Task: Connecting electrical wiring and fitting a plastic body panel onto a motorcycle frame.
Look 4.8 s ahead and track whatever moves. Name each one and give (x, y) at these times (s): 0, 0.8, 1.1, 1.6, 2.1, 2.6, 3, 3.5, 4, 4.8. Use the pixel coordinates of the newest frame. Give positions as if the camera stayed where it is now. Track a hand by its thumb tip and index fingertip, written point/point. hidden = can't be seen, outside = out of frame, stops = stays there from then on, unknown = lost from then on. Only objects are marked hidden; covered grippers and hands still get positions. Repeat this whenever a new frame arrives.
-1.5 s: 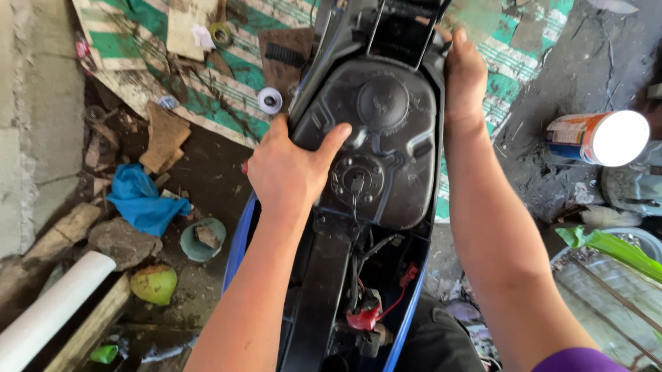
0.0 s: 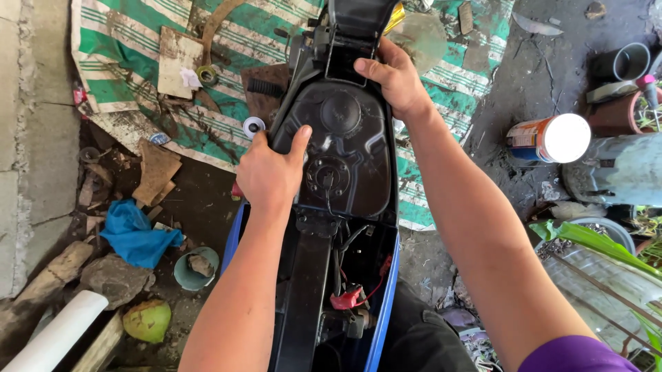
left hand: (307, 129)/(276, 146) (297, 125)/(278, 144) (296, 126)/(273, 136) (295, 126)/(268, 131) (289, 128)/(257, 128) (280, 130)/(247, 123) (654, 318)/outside outside (629, 28)/(601, 44) outside
right hand: (357, 62)/(349, 41) (401, 32)/(348, 41) (394, 32)/(351, 38) (396, 33)/(359, 41) (440, 88)/(428, 89) (469, 313)/(465, 316) (591, 276)/(544, 259) outside outside/(659, 219) outside

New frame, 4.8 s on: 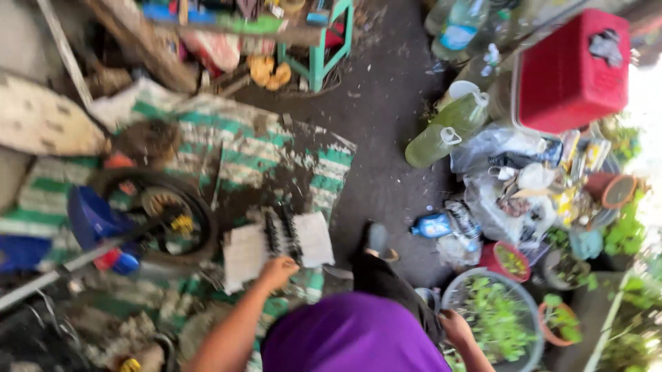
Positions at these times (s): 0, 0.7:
left hand: (303, 266)/(298, 260) (324, 124)/(319, 127)
right hand: (431, 314)/(431, 316) (423, 116)/(426, 116)

